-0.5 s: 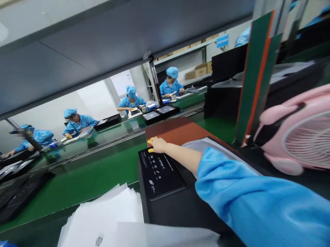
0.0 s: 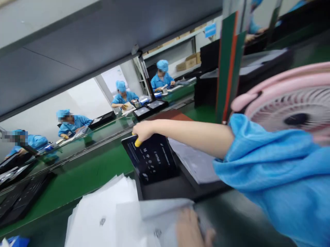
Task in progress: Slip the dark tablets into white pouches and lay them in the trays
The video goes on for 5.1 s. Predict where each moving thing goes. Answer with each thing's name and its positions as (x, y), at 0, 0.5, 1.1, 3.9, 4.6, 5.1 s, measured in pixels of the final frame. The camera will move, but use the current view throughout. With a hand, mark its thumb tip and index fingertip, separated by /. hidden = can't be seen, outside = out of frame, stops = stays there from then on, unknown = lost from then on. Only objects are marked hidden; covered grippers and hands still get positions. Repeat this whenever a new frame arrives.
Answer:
dark tablet: (150, 156) (229, 184) (242, 212) (219, 208) (197, 193) (176, 196)
white translucent pouch: (152, 223) outside outside (179, 191) (188, 201) (189, 205)
left hand: (211, 232)/(202, 219) (183, 223)/(185, 225) (178, 221)/(181, 224) (229, 185)/(210, 191) (239, 204)/(234, 214) (243, 206)/(240, 209)
right hand: (136, 144)/(137, 137) (318, 186)/(287, 178) outside/(299, 218) (294, 243)/(276, 230) (233, 198)/(223, 191) (223, 202)/(221, 207)

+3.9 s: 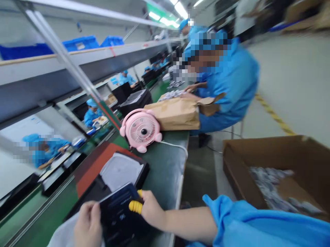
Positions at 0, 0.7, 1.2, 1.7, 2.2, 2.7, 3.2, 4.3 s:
dark tablet: (119, 216) (114, 215) (89, 236) hidden hidden hidden hidden hidden
white translucent pouch: (70, 233) (80, 235) (85, 237) (78, 233) (84, 220) (85, 221) (89, 234) (92, 211)
left hand: (103, 199)/(103, 211) (113, 206)/(112, 216) (112, 206)/(113, 209) (56, 240)/(56, 240) (55, 235)/(56, 235) (57, 237)/(57, 237) outside (117, 216)/(113, 214)
right hand: (126, 210)/(131, 206) (122, 202)/(123, 199) (110, 212)/(116, 215) (98, 196)/(100, 190) (100, 167)/(98, 164) (103, 204)/(108, 193) (108, 195)/(103, 198) outside

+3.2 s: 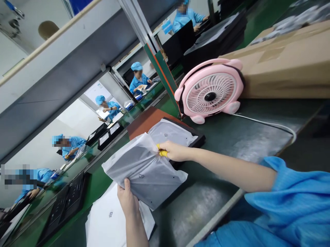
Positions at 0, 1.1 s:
white translucent pouch: (144, 172) (143, 158)
left hand: (123, 177)/(121, 173) (163, 169)/(159, 166)
right hand: (160, 152)/(155, 153) (176, 197)/(175, 196)

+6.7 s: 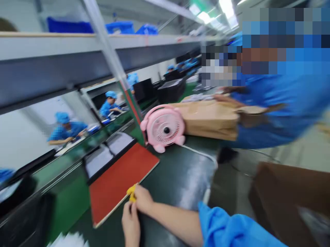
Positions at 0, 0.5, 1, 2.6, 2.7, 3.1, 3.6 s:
black two-slot tray: hidden outside outside (114, 214) (126, 199) (130, 191) (130, 191)
dark tablet: hidden (20, 224) (20, 224) (125, 183) (132, 170) stops
dark tablet: hidden outside outside (82, 213) (97, 201) (100, 197) (100, 197)
left hand: (133, 203)/(137, 205) (130, 210)/(134, 216) (58, 204)/(51, 206) outside outside outside outside

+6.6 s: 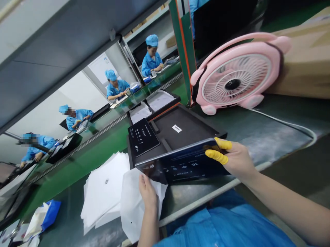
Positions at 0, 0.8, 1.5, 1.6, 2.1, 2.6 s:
dark tablet: (183, 165) (174, 170) (179, 173) (174, 174) (168, 170) (158, 181)
white translucent pouch: (139, 202) (139, 194) (130, 183) (134, 182) (144, 181) (155, 180)
left hand: (146, 172)/(149, 174) (126, 171)/(129, 174) (154, 166)/(158, 169) (153, 163)/(157, 168) (175, 163)/(179, 170) (179, 172)/(181, 174)
right hand: (203, 153)/(207, 152) (193, 162)/(201, 164) (189, 158)/(188, 157) (184, 159)/(183, 157) (175, 158)/(176, 160) (166, 162)/(176, 167)

